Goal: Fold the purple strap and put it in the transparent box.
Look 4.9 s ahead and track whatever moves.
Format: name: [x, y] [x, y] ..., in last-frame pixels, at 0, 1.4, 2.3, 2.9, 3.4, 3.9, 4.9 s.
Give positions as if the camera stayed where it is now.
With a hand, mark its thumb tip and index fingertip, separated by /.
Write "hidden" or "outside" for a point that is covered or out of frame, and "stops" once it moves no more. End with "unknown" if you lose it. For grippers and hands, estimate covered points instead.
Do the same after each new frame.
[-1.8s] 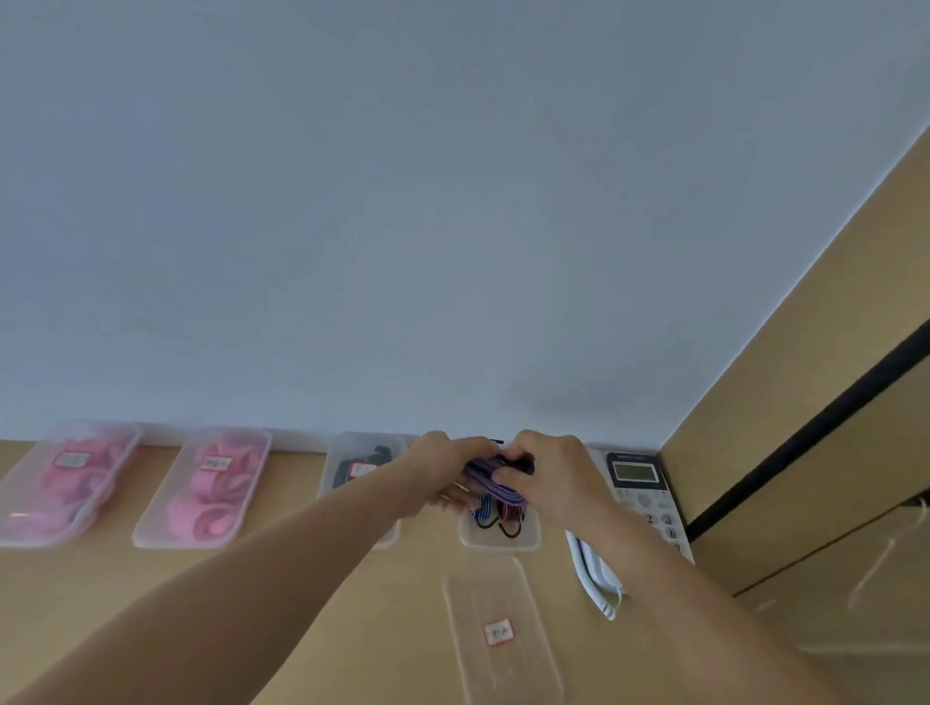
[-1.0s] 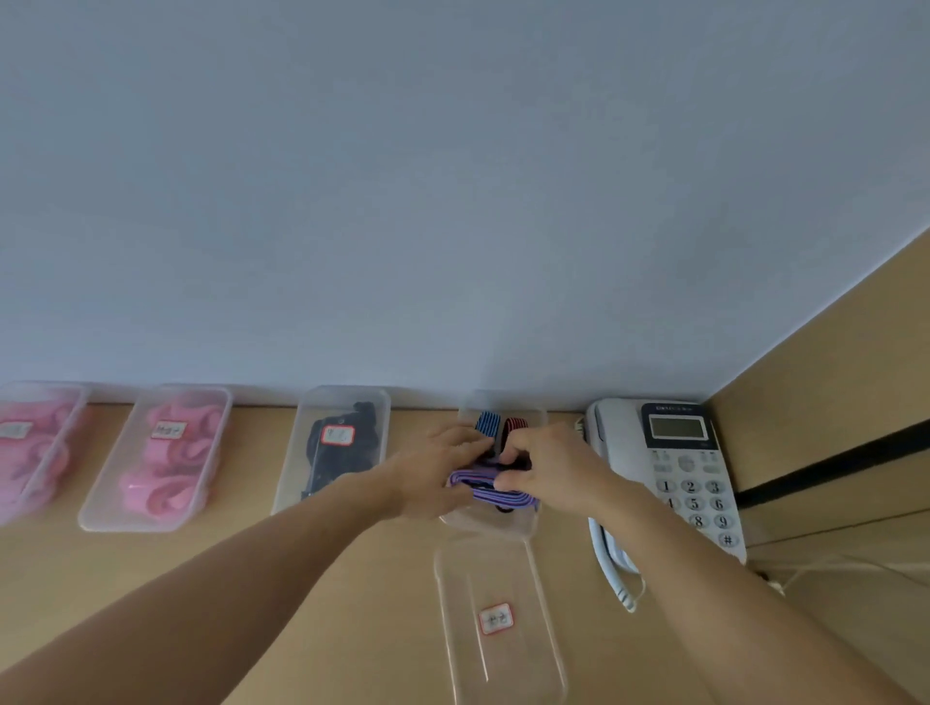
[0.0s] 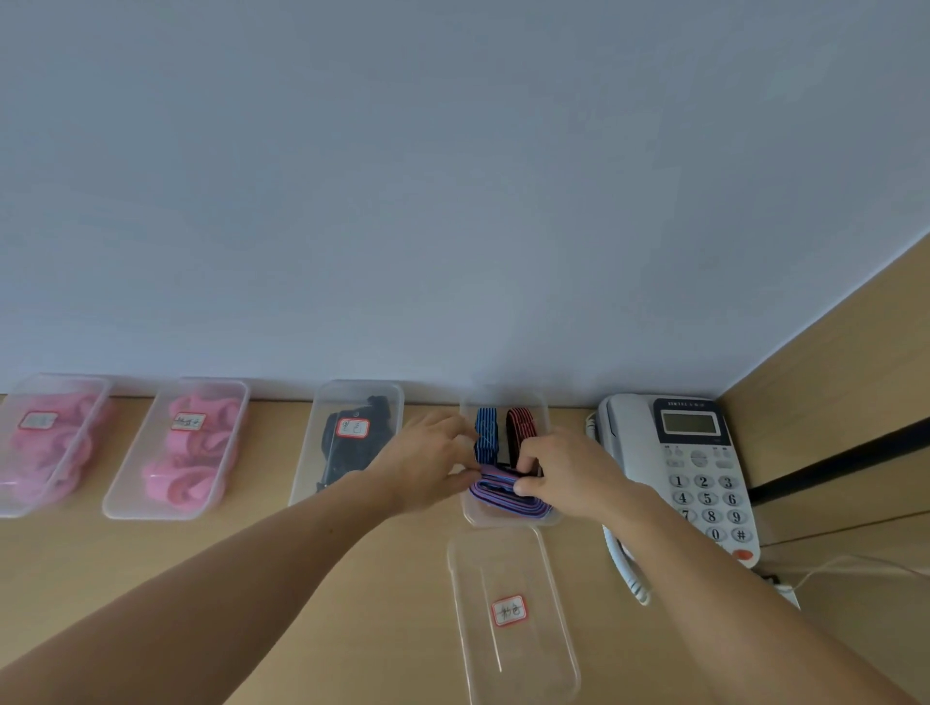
purple striped strap: [506, 491] [503, 490] [499, 482] [502, 492] [505, 490] [509, 474] [519, 478]
left hand: [483, 470]/[482, 464] [480, 451]/[492, 442] [464, 432]/[470, 429] [471, 451]/[472, 434] [468, 447]/[475, 426] [470, 440]/[479, 425] [502, 465]/[512, 425]
right hand: [515, 486]/[521, 478] [514, 465]/[519, 466] [486, 480]/[510, 466] [503, 488]/[506, 466] [499, 492]/[487, 455] [509, 466]/[517, 458] [527, 464]/[544, 465]

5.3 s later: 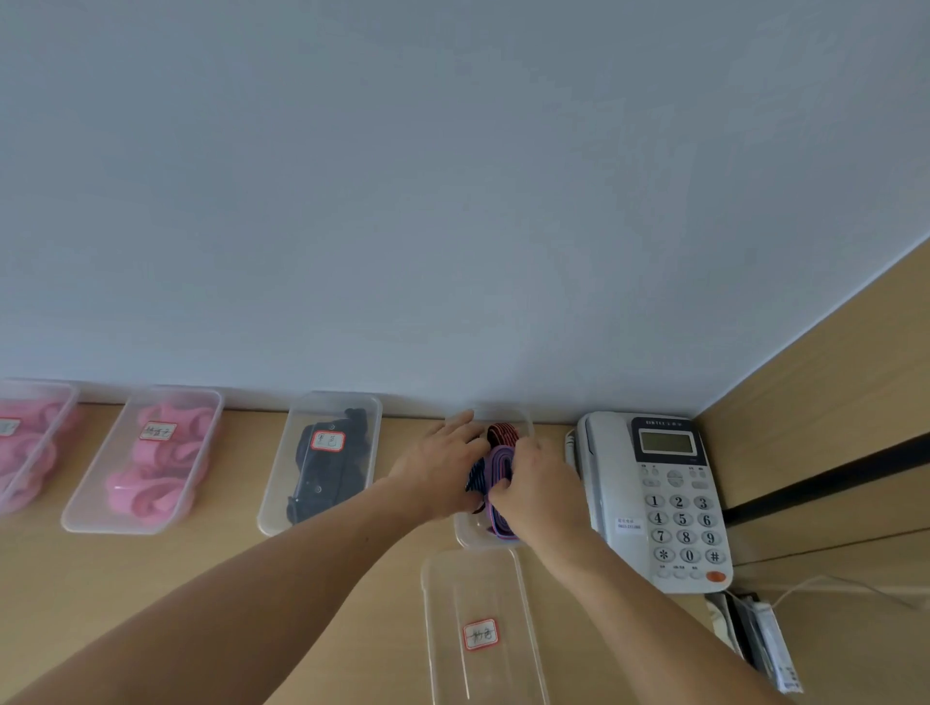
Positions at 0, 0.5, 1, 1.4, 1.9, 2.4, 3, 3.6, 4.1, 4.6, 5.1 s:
purple striped strap: [497, 488] [496, 490] [493, 485] [497, 490] [497, 496] [499, 497] [495, 499] [498, 490] [498, 493] [486, 493] [486, 510]
left hand: [485, 492]/[493, 438] [486, 487]/[492, 438] [485, 486]/[498, 425] [479, 481]/[498, 423] [476, 474]/[496, 431] [473, 467]/[494, 424] [472, 457]/[491, 425] [487, 450]/[495, 425] [484, 464]/[503, 427] stops
right hand: [503, 472]/[515, 457] [492, 482]/[501, 458] [488, 478]/[502, 453] [488, 478]/[498, 453] [506, 478]/[495, 466] [510, 465]/[482, 452] [504, 477]/[487, 477] [522, 473]/[524, 472] [490, 477]/[484, 444] [515, 470]/[515, 464] [519, 488]/[527, 481]

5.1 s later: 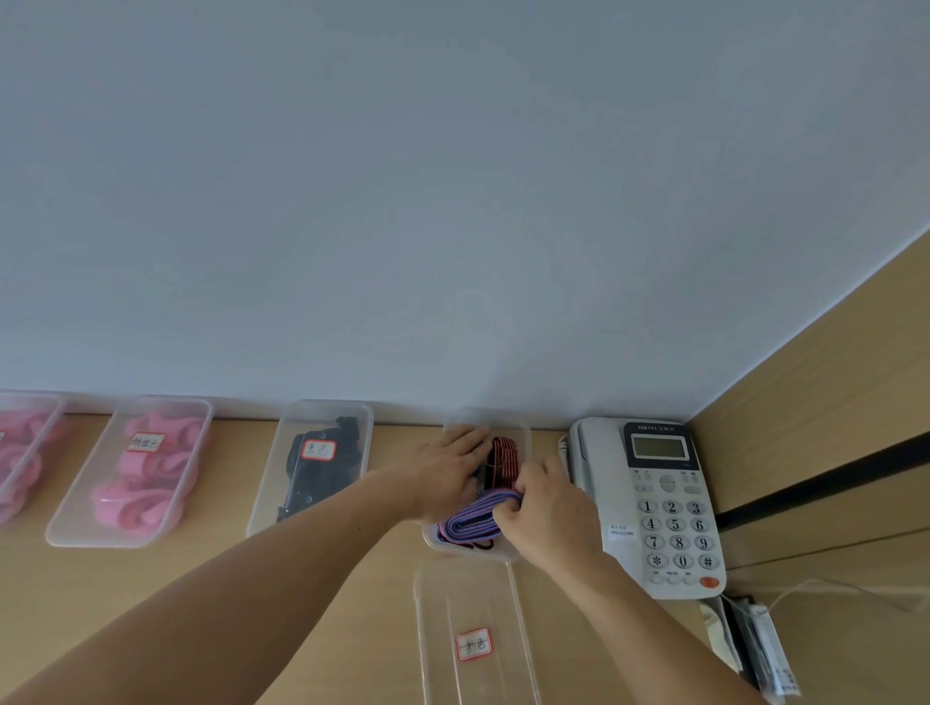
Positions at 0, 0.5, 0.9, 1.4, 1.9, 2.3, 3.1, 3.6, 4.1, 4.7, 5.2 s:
transparent lid with label: [475, 642] [475, 642] [475, 642] [475, 642] [475, 642] [475, 642] [479, 646] [495, 496] [477, 476] stops
left hand: [475, 475]/[489, 431] [473, 483]/[477, 430] [470, 481]/[473, 431] [478, 490]/[470, 430] [481, 494]/[477, 442] [434, 552]/[435, 513] [410, 605]/[405, 614] [433, 472]/[426, 500] [429, 447]/[428, 469] [434, 444]/[431, 431] [438, 452]/[439, 416]
right hand: [511, 495]/[519, 488] [490, 486]/[500, 463] [502, 487]/[507, 485] [499, 493]/[505, 491] [492, 484]/[495, 479] [483, 581]/[518, 551] [495, 634]/[515, 638] [504, 466]/[530, 470] [499, 436]/[528, 439] [518, 445]/[529, 465] [518, 446]/[523, 445]

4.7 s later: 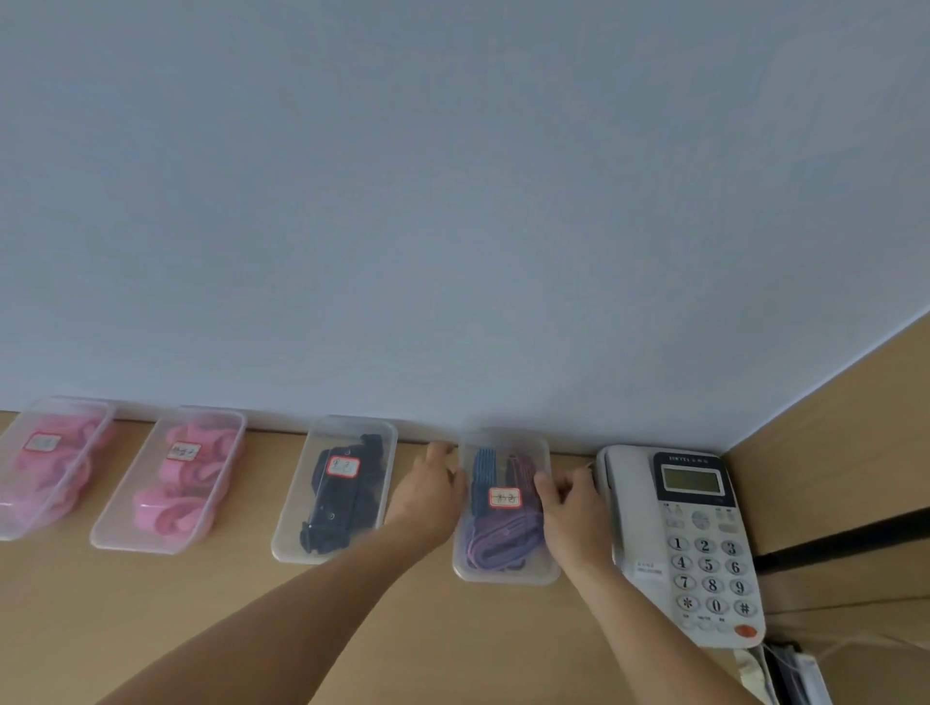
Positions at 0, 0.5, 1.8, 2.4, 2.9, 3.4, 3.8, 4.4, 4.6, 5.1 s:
left hand: [457, 466]/[454, 452] [460, 474]/[463, 437] [525, 503]/[530, 453] [538, 510]/[529, 452] [519, 489]/[518, 441] [521, 501]/[518, 449] [524, 500]/[520, 448] [526, 496]/[516, 443] [522, 502]/[504, 462] [505, 500]/[501, 448]
right hand: [542, 471]/[553, 493] [542, 471]/[547, 471] [536, 476]/[542, 473] [548, 510]/[544, 520] [512, 564]/[538, 541] [559, 513]/[565, 566] [546, 471]/[550, 502] [542, 476]/[535, 491] [547, 486]/[547, 507] [542, 479]/[543, 497]

